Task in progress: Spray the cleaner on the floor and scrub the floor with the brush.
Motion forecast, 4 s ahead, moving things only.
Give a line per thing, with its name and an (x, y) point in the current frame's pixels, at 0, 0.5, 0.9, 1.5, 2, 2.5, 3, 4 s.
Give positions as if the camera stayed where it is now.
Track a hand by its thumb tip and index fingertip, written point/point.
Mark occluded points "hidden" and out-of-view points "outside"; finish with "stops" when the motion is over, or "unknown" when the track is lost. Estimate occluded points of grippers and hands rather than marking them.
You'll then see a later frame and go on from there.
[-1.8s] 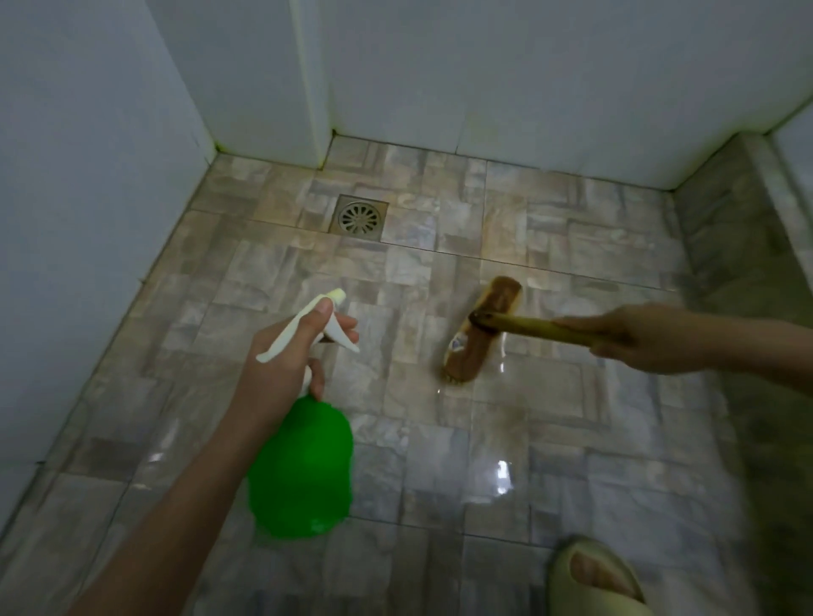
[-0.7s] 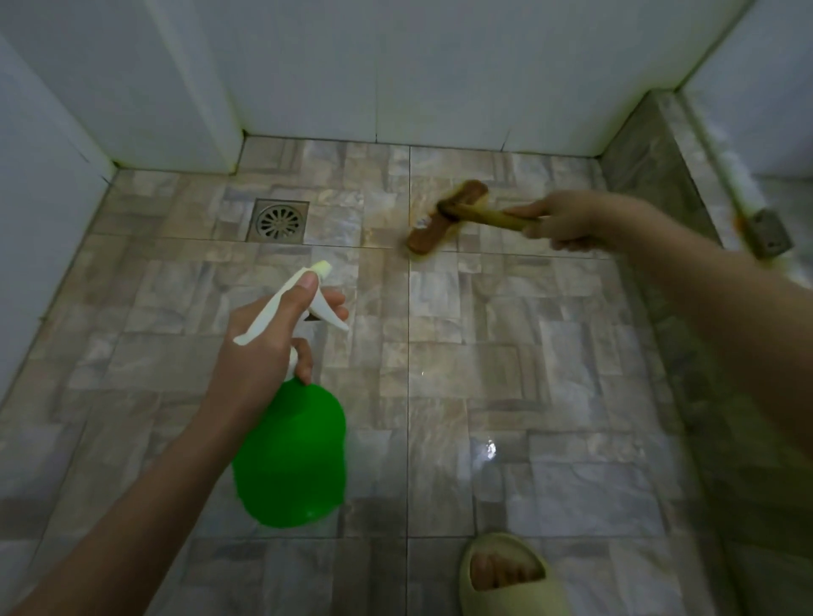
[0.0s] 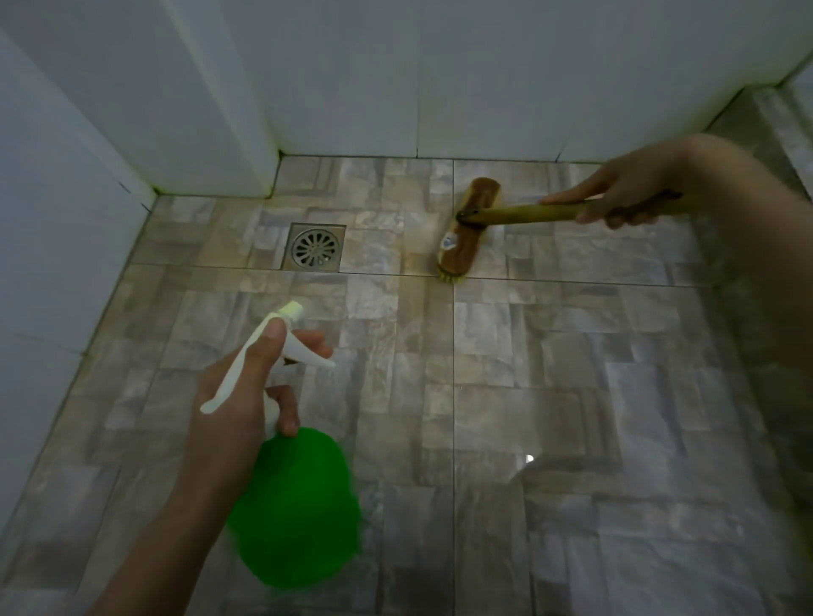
green spray bottle: (295, 476) (268, 482) (256, 509) outside outside outside (421, 596) outside
wooden scrub brush: (475, 221) (431, 236) (449, 271) (480, 396) (514, 439) (658, 465) (716, 457) (719, 391)
left hand: (271, 320)/(314, 316) (248, 331)/(302, 345) (254, 347)/(298, 353) (368, 444)/(403, 447) (411, 493)/(445, 478) (512, 461)/(519, 486) (497, 417)/(511, 441) (525, 445)/(564, 481)
right hand: (579, 210)/(545, 196) (528, 225)/(497, 206) (556, 275)/(520, 250) (627, 459)/(586, 412) (616, 561)/(601, 486) outside/(757, 545) (809, 614)/(811, 537) (765, 511)/(781, 451)

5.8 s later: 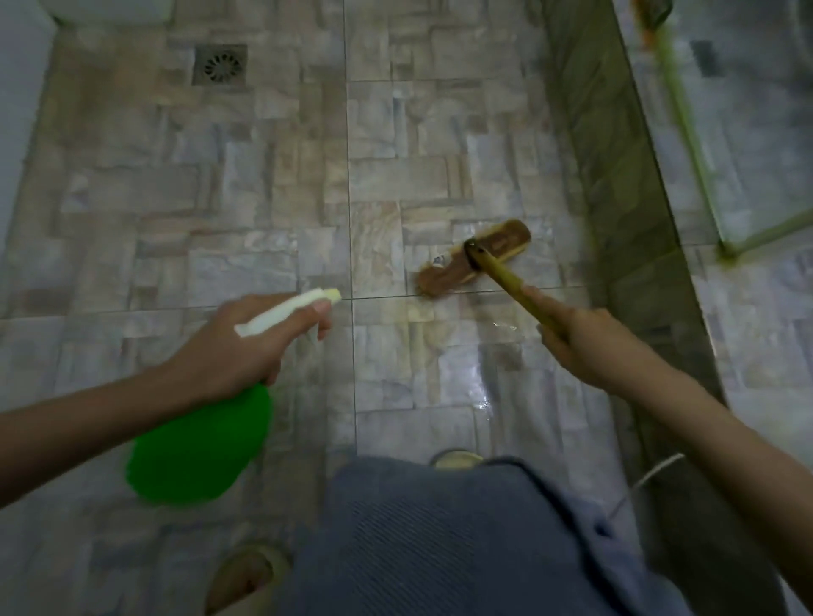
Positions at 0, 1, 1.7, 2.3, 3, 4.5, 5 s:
green spray bottle: (213, 424) (246, 432) (219, 429) (238, 414) (266, 411) outside outside
wooden scrub brush: (478, 257) (442, 308) (451, 338) (481, 309) (475, 177) (104, 336) outside
left hand: (329, 296)/(326, 327) (341, 311)/(344, 345) (287, 283)/(309, 313) (295, 265)/(319, 305) (322, 270)/(345, 306) outside outside
right hand: (538, 329)/(521, 269) (510, 374)/(485, 333) (520, 418)/(499, 373) (550, 386)/(536, 335) (517, 238)/(510, 203) (200, 344)/(147, 314) (94, 387)/outside

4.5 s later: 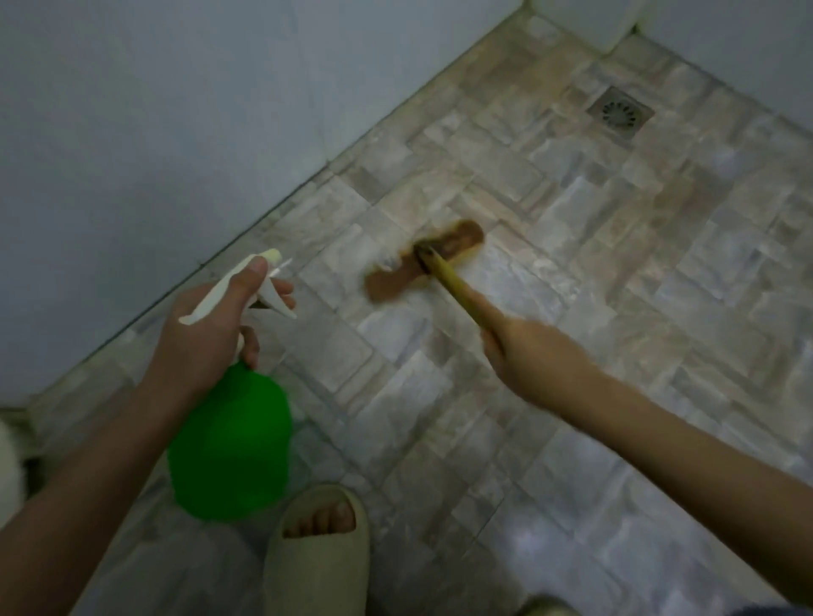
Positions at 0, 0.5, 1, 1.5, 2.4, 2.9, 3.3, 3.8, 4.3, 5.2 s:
green spray bottle: (234, 417) (167, 390) (166, 368) (187, 348) (210, 332) (259, 348) (305, 350) (354, 311) (359, 268) (512, 218)
wooden scrub brush: (429, 260) (356, 217) (351, 199) (368, 178) (429, 232) (476, 278) (530, 309) (567, 277) (558, 214) (642, 137)
left hand: (261, 252)/(286, 258) (167, 240)/(208, 247) (166, 225)/(200, 228) (184, 200)/(224, 215) (231, 189)/(261, 206) (294, 201)/(324, 225) (356, 203)/(385, 230) (427, 147)/(450, 177) (428, 126)/(447, 146) (643, 57)/(611, 128)
right hand: (483, 327)/(470, 271) (387, 289)/(369, 207) (345, 271)/(357, 200) (371, 245)/(382, 169) (431, 303)/(437, 232) (467, 355)/(487, 277) (512, 383)/(544, 307) (559, 350)/(579, 269) (560, 272)/(563, 199) (667, 193)/(648, 132)

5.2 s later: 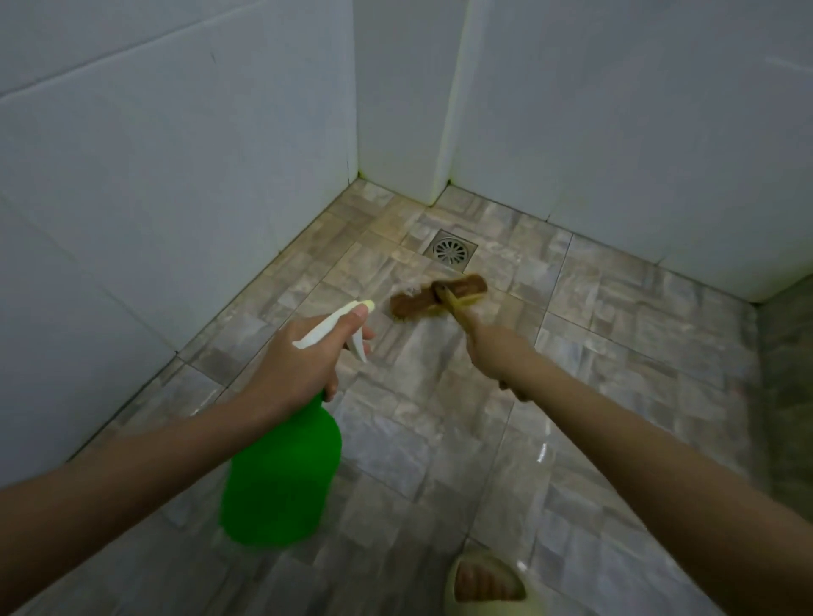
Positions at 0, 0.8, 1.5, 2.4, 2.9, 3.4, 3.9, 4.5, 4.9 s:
green spray bottle: (288, 448) (386, 407) (402, 383) (374, 374) (292, 379) (239, 382) (232, 369) (265, 342) (292, 338)
wooden scrub brush: (442, 296) (469, 301) (498, 333) (502, 290) (408, 301) (324, 278) (340, 196) (400, 211) (403, 211)
left hand: (367, 292)/(378, 330) (409, 273)/(422, 300) (419, 273)/(440, 292) (384, 263)/(401, 285) (283, 270)/(311, 280) (212, 265)/(254, 290) (205, 266)/(247, 282) (246, 244)/(274, 252) (280, 244)/(309, 249)
right hand: (477, 337)/(445, 291) (497, 348)/(473, 292) (542, 384)/(525, 350) (534, 329)/(511, 292) (432, 356)/(414, 299) (369, 324)/(343, 285) (389, 222)/(373, 203) (455, 212)/(434, 202) (458, 223)/(438, 208)

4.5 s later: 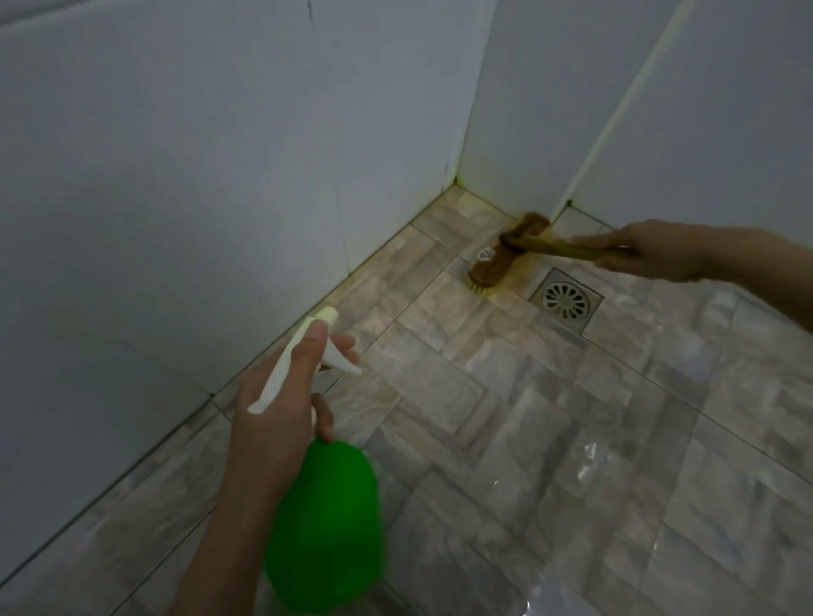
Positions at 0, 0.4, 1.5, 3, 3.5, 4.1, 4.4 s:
green spray bottle: (327, 495) (373, 509) (479, 419) (471, 451) (473, 445) (474, 447) (483, 437)
wooden scrub brush: (513, 245) (517, 245) (665, 297) (640, 282) (628, 294) (621, 313) (639, 333)
left hand: (317, 317)/(356, 329) (369, 327)/(414, 339) (579, 296)/(555, 339) (534, 290)/(549, 324) (526, 282)/(549, 316) (525, 284)/(546, 311) (526, 278)/(562, 307)
right hand: (597, 259)/(565, 240) (596, 275)/(568, 247) (685, 361)/(679, 323) (642, 335)/(643, 280) (639, 345)/(635, 276) (646, 381)/(626, 301) (665, 397)/(648, 316)

